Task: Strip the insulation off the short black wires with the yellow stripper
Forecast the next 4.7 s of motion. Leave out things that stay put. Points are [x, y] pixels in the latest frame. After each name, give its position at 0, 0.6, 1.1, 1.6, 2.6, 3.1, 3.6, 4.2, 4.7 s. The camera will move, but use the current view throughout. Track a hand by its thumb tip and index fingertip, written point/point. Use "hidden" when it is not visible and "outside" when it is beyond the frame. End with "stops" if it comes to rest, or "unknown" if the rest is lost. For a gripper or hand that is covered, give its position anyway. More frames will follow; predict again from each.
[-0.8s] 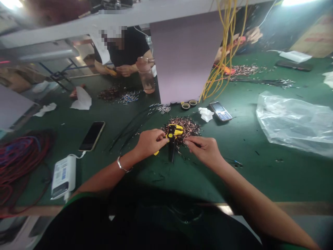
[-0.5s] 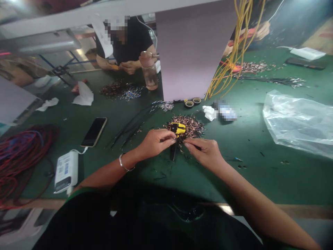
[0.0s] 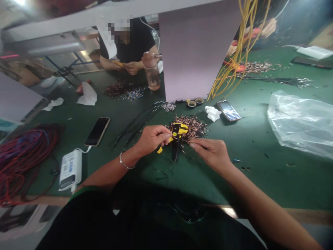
yellow and black wire stripper: [176, 133] [176, 133] [176, 133] [176, 133] [177, 133] [182, 129] [174, 116] [172, 120] [175, 125]
short black wire: [188, 142] [190, 140] [185, 142] [184, 140] [182, 141] [185, 139] [200, 128] [205, 125] [207, 131]
left hand: [171, 135]/[170, 139] [165, 130]/[167, 126] [176, 139]/[177, 140] [174, 136]/[174, 137] [170, 142]/[169, 137] [179, 139]/[182, 136] [164, 121]/[177, 127] [168, 141]/[178, 129] [166, 145]/[179, 134]
right hand: [192, 144]/[186, 144] [192, 141]/[188, 141] [191, 144]/[186, 143] [190, 143]/[186, 143] [181, 144]/[181, 145] [186, 141]/[182, 140] [202, 132]/[196, 130] [209, 130]/[203, 128] [211, 135]/[203, 134]

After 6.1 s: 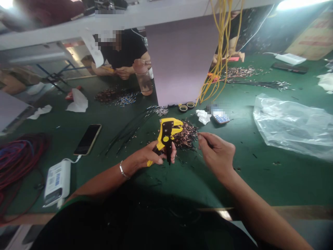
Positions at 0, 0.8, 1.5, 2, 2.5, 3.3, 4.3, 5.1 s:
yellow and black wire stripper: [166, 138] [165, 140] [161, 136] [167, 140] [172, 143] [172, 145] [171, 144] [162, 133]
short black wire: [198, 134] [193, 136] [191, 139] [185, 143] [186, 147] [190, 149] [182, 146] [186, 139]
left hand: [162, 164]/[174, 150] [161, 165]/[174, 153] [159, 161]/[172, 149] [165, 165]/[175, 152] [165, 156]/[170, 140] [164, 155]/[167, 143] [164, 153]/[165, 150] [155, 154]/[169, 151]
right hand: [202, 137]/[195, 138] [198, 140]/[192, 139] [194, 142]/[189, 145] [189, 147]/[182, 147] [184, 149]/[180, 156] [182, 150]/[182, 159] [181, 150]/[178, 152] [189, 142]/[185, 143]

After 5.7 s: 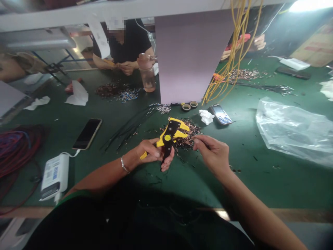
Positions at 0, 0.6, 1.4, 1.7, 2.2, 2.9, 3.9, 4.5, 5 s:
yellow and black wire stripper: [168, 138] [168, 137] [168, 137] [169, 138] [167, 130] [158, 122] [154, 120] [157, 122] [163, 131]
short black wire: [193, 138] [192, 137] [192, 137] [192, 136] [193, 137] [189, 140] [187, 142] [188, 140] [189, 134]
left hand: [156, 157]/[172, 157] [159, 158]/[171, 157] [165, 157]/[169, 156] [166, 159]/[169, 157] [162, 152]/[169, 149] [155, 143]/[166, 136] [158, 141]/[164, 132] [157, 144]/[166, 133] [159, 153]/[171, 141]
right hand: [196, 140]/[191, 139] [196, 141]/[191, 140] [196, 140]/[191, 140] [195, 140]/[190, 141] [193, 140]/[189, 140] [191, 142]/[186, 146] [190, 144]/[185, 146] [191, 142]/[186, 142] [192, 140]/[186, 137]

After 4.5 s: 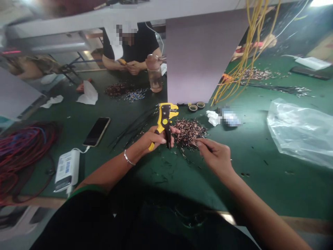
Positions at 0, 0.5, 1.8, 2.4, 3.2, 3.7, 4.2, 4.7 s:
yellow and black wire stripper: [165, 122] [171, 130] [172, 132] [171, 131] [171, 133] [171, 133] [171, 134] [167, 126]
short black wire: [195, 140] [196, 134] [185, 140] [187, 134] [194, 132] [196, 131] stops
left hand: [164, 143]/[173, 133] [166, 152]/[178, 140] [175, 150]/[175, 143] [174, 149]/[175, 144] [165, 153]/[177, 150] [168, 153]/[175, 151] [171, 153]/[173, 149] [166, 148]/[174, 142]
right hand: [199, 143]/[193, 142] [200, 140]/[193, 136] [187, 146]/[182, 143] [193, 139]/[186, 137] [198, 134]/[193, 134] [199, 134]/[193, 134] [197, 134]/[193, 133] [200, 133]/[193, 136]

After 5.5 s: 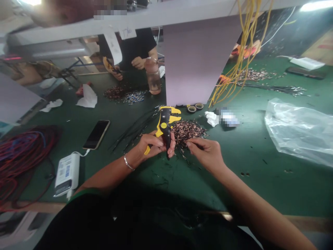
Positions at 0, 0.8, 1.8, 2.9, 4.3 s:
yellow and black wire stripper: [164, 126] [173, 136] [176, 139] stops
left hand: [160, 146]/[173, 138] [169, 156]/[182, 145] [171, 151]/[175, 142] [172, 151]/[175, 139] [176, 156]/[179, 148]

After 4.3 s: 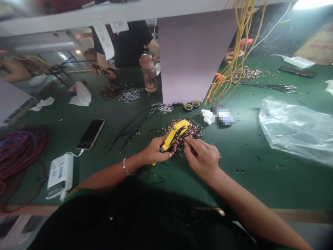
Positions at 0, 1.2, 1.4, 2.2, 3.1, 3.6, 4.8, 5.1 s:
yellow and black wire stripper: [173, 137] [175, 142] [176, 143] [175, 140] [177, 140] stops
short black wire: [185, 138] [192, 148] [192, 148] hidden hidden hidden hidden hidden
left hand: [172, 155]/[175, 147] [168, 150]/[170, 145] [167, 150]/[169, 147] [170, 151]/[168, 149] [177, 162]/[177, 143] [181, 166]/[182, 143] [179, 160]/[182, 148] [177, 160]/[181, 146]
right hand: [188, 142]/[181, 141] [186, 145]/[184, 153] [187, 146]/[185, 154] [174, 149]/[174, 144] [170, 150]/[173, 150] [175, 149]/[179, 153] [181, 147]/[181, 152] [182, 147]/[180, 151]

